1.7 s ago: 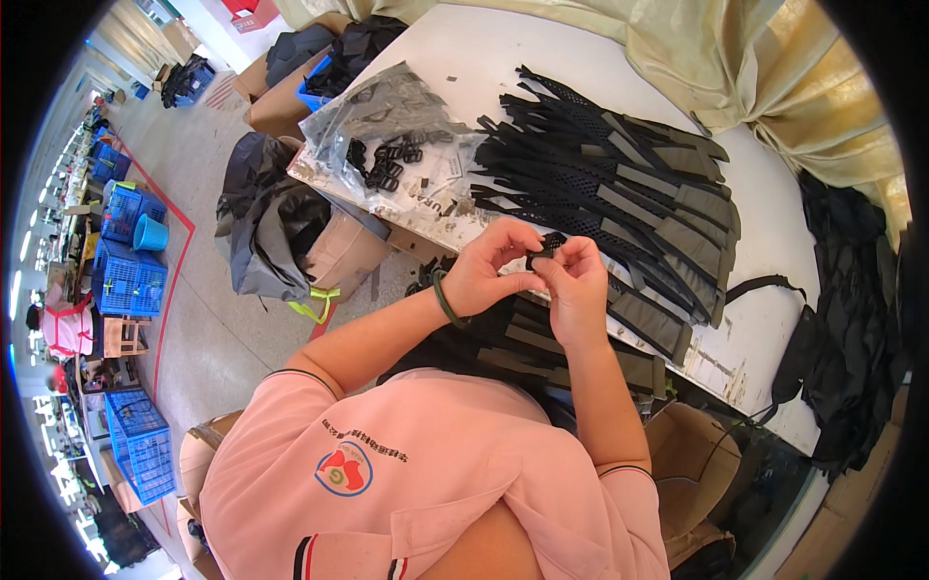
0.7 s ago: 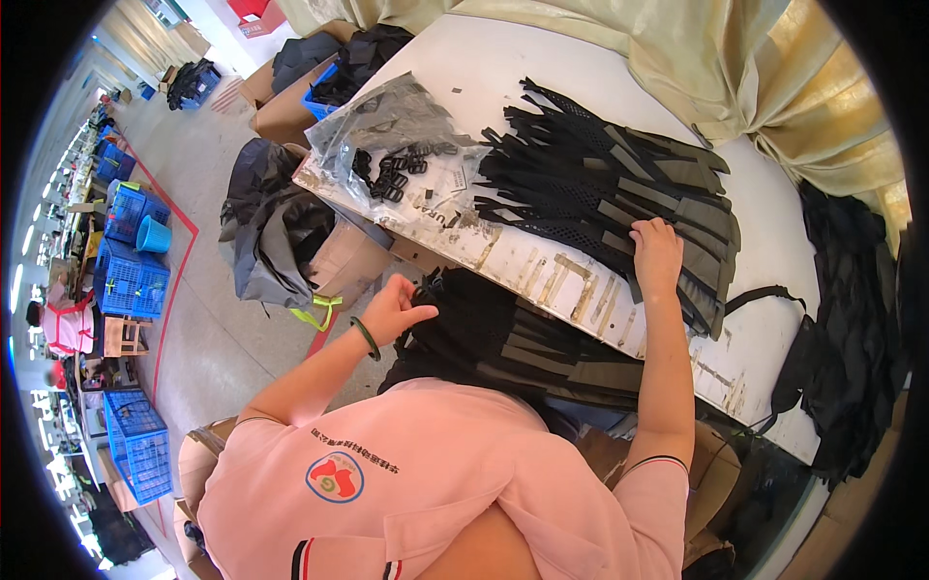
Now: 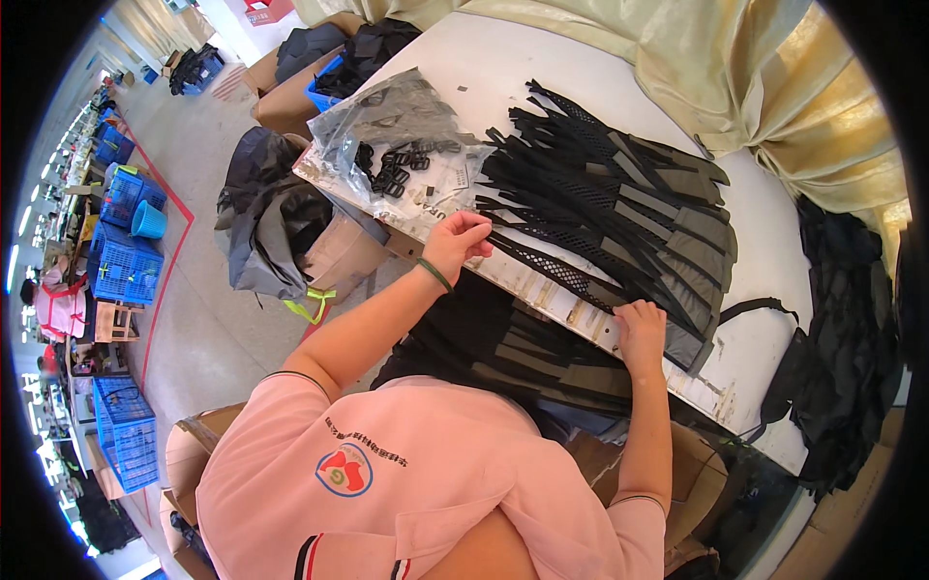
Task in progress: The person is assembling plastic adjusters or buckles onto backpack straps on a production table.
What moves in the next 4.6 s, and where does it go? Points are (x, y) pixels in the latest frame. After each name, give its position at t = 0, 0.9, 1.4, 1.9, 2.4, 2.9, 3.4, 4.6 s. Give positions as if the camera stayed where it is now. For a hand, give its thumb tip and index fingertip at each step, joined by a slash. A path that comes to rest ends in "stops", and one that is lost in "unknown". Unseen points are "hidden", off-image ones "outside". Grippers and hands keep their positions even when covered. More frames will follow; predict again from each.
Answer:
black and gray mesh backpack strap: (607, 296) (612, 319) (615, 331) (623, 335) (623, 333) (628, 335) (628, 338) (623, 321)
black plastic buckle: hidden (395, 176) (496, 247) (502, 258) (518, 263) (523, 275) (525, 282) (535, 273)
left hand: (486, 225)/(486, 223) (388, 181)/(388, 168) (487, 246)/(504, 234) (498, 264)/(502, 254) (504, 252)/(511, 261) (514, 260)/(516, 271) (523, 271)/(525, 278) (536, 263)/(528, 262)
right hand: (620, 319)/(621, 314) (512, 271)/(507, 264) (520, 271)/(513, 266) (532, 277)/(525, 267) (535, 277)/(526, 275) (535, 290)/(533, 289) (536, 297)/(539, 295) (533, 287)/(555, 277)

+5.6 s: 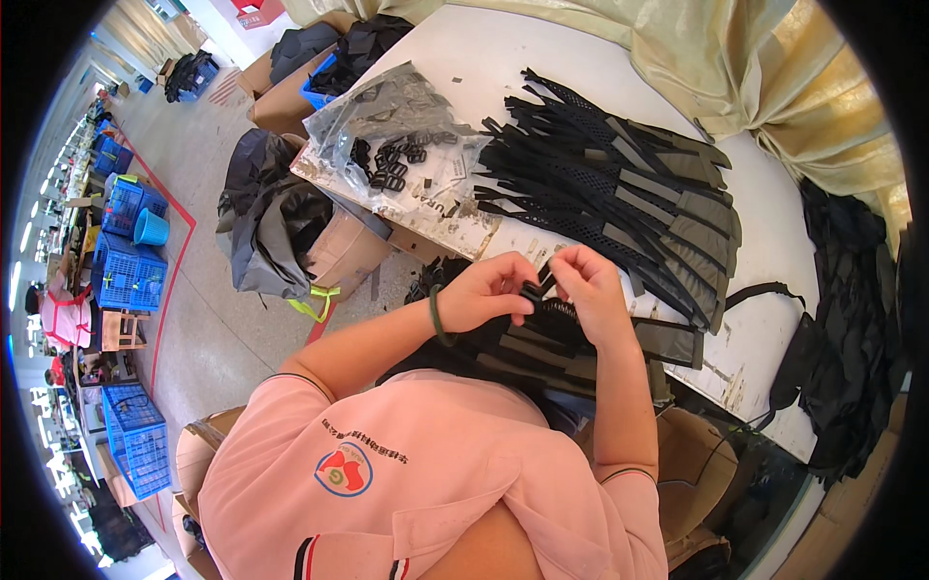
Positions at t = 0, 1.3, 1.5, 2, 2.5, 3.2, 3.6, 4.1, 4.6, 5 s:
black and gray mesh backpack strap: (627, 331) (530, 327) (530, 327) (530, 327) hidden hidden hidden hidden hidden hidden
black and gray mesh backpack strap: hidden (613, 235) (612, 268) (611, 289) (608, 303) (616, 307) (624, 311) stops
black plastic buckle: hidden hidden hidden hidden hidden (483, 223) (512, 246) (514, 248) (523, 243) (532, 256)
left hand: (526, 309)/(531, 292) (519, 191)/(532, 196) (500, 210)/(497, 211) (485, 223)/(476, 226) (439, 200)/(434, 194) (470, 208)/(474, 213) (501, 231)/(514, 244) (507, 234)/(509, 244) (521, 233)/(518, 242) (531, 242)/(524, 242)
right hand: (558, 262)/(554, 268) (594, 232)/(596, 228) (583, 279)/(585, 275) (541, 259)/(544, 241) (500, 252)/(498, 244) (521, 247)/(516, 243) (527, 256)/(518, 254) (525, 262)/(524, 256) (534, 255)/(532, 245) (531, 266)/(545, 257)

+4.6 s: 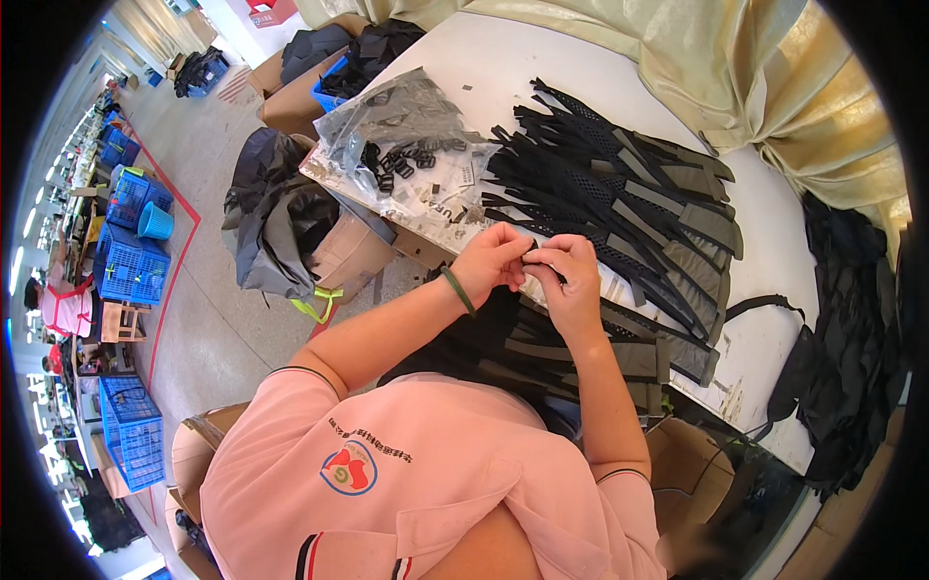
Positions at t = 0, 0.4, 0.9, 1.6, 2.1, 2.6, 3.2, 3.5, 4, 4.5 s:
black and gray mesh backpack strap: (627, 323) (627, 317) (628, 318) (547, 321) (534, 328) stops
black and gray mesh backpack strap: hidden hidden hidden (627, 248) (617, 253) (604, 275) (617, 298) (623, 303) (619, 319) (621, 327)
black and gray mesh backpack strap: hidden hidden hidden hidden hidden (610, 308) (625, 358) stops
black plastic buckle: (530, 251) (538, 264) (539, 270) hidden hidden hidden hidden hidden hidden hidden
black plastic buckle: hidden hidden hidden hidden hidden hidden hidden (408, 163) (498, 230) (523, 251)
left hand: (528, 241)/(524, 249) (538, 250)/(530, 250) (541, 285)/(544, 269) (457, 293)/(451, 284) (507, 255)/(512, 259) (494, 207)/(489, 207) (421, 176)/(413, 165) (412, 175)/(405, 160) (501, 236)/(501, 228) (513, 256)/(523, 243)
right hand: (540, 263)/(539, 253) (537, 273)/(551, 265) (553, 266)/(565, 262) (645, 241)/(652, 229) (641, 259)/(642, 251) (630, 298)/(626, 285) (511, 262)/(508, 253) (514, 261)/(515, 254) (526, 256)/(519, 257) (536, 261)/(528, 261)

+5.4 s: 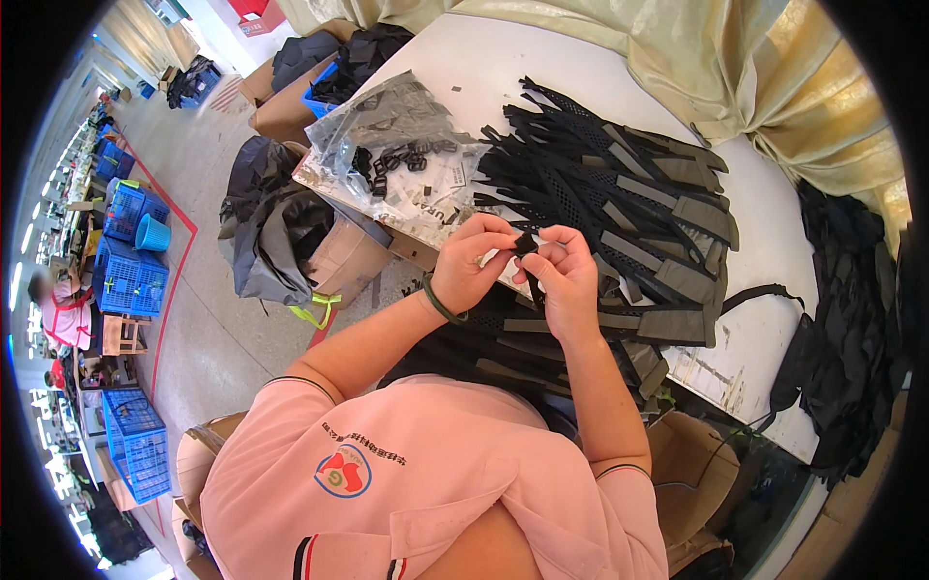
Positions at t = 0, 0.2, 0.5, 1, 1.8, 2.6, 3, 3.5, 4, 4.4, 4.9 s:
black and gray mesh backpack strap: (617, 319) (621, 313) (620, 303) (621, 297) (631, 312) (531, 326) (531, 326) (531, 326) hidden hidden hidden
black and gray mesh backpack strap: (621, 357) (621, 357) (621, 357) (621, 357) hidden (595, 288) (572, 301) (599, 290) (602, 305) (609, 308) (613, 312)
black plastic buckle: (524, 245) (524, 248) (524, 255) (533, 270) (534, 293) hidden hidden hidden hidden hidden hidden
left hand: (505, 251)/(519, 240) (502, 237)/(516, 233) (518, 243)/(518, 248) (529, 263)/(524, 259) (528, 309)/(538, 292) (465, 285)/(457, 272) (519, 210)/(532, 213) (497, 234)/(488, 231) (425, 173)/(416, 164) (418, 176)/(413, 165) (426, 185)/(421, 164)
right hand: (530, 255)/(532, 247) (529, 263)/(530, 256) (530, 272)/(533, 265) (532, 279)/(551, 269) (561, 262)/(555, 271) (575, 223)/(590, 215) (562, 261)/(567, 251) (599, 290)/(607, 267) (503, 252)/(499, 246) (506, 252)/(502, 250) (503, 258)/(497, 257)

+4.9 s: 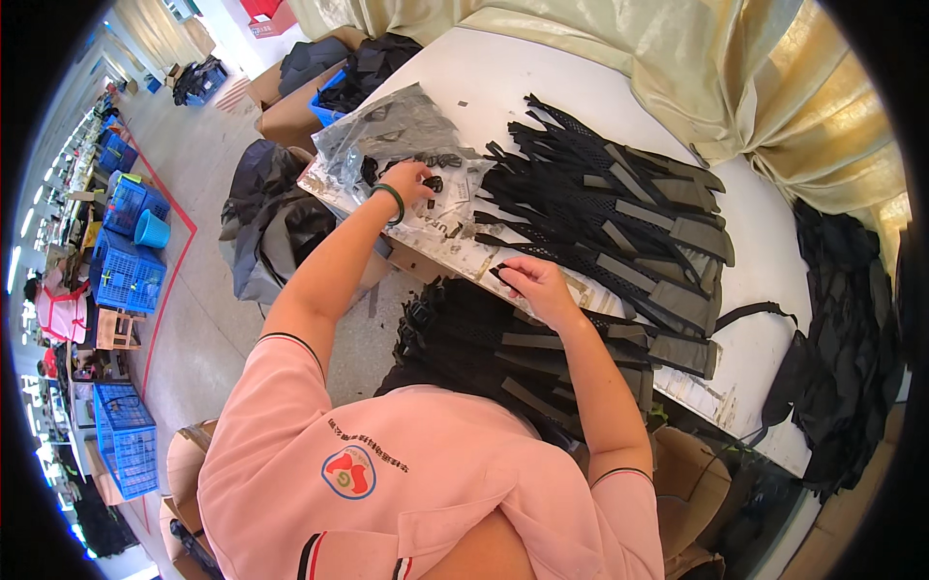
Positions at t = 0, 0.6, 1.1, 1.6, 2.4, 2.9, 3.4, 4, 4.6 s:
black and gray mesh backpack strap: (613, 329) (622, 346) (626, 346) (619, 342) (619, 337) (617, 315) (618, 317) (617, 350) (535, 341)
black plastic buckle: (433, 183) (517, 250) (522, 260) (524, 254) (524, 256) (529, 268) (543, 276) (536, 298) hidden
left hand: (433, 198)/(429, 177) (511, 259)/(511, 253) (510, 268)/(515, 259) (508, 263)/(511, 256) (514, 262)/(518, 259) (523, 261)/(518, 259) (537, 277)/(535, 269) (536, 315)/(539, 301) (433, 320)/(415, 310)
right hand: (506, 273)/(501, 272) (526, 268)/(517, 267) (534, 269)/(525, 269) (534, 265)/(524, 264) (529, 280)/(531, 269) (534, 284)/(544, 275) (538, 284)/(556, 277) (554, 279)/(551, 282) (573, 347)/(581, 345)

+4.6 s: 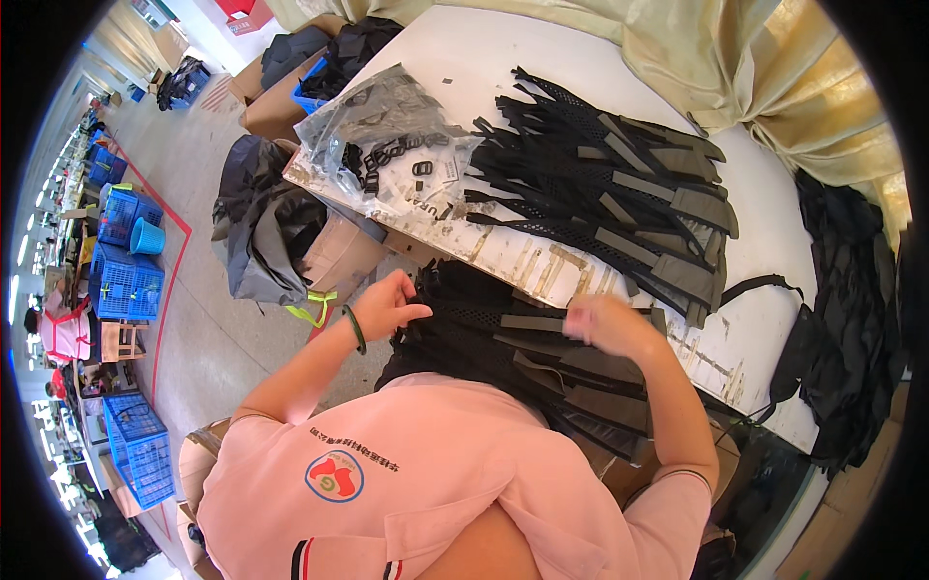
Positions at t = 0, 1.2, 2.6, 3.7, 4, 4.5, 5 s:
black and gray mesh backpack strap: (615, 244) (609, 254) (618, 286) (616, 284) (619, 273) (620, 271) (626, 281)
black plastic buckle: (421, 168) (415, 167) (494, 233) (512, 228) (521, 240) (530, 248) (526, 270)
left hand: (429, 306)/(410, 296) (427, 175)/(416, 166) (490, 213)/(501, 223) (512, 220)/(511, 221) (520, 222)/(514, 222) (529, 251)/(531, 240) (528, 279)/(533, 270)
right hand: (575, 327)/(583, 325) (496, 228)/(494, 220) (513, 242)/(503, 243) (530, 235)/(527, 230) (526, 247)/(540, 233) (532, 250)/(550, 240) (550, 240)/(544, 245)

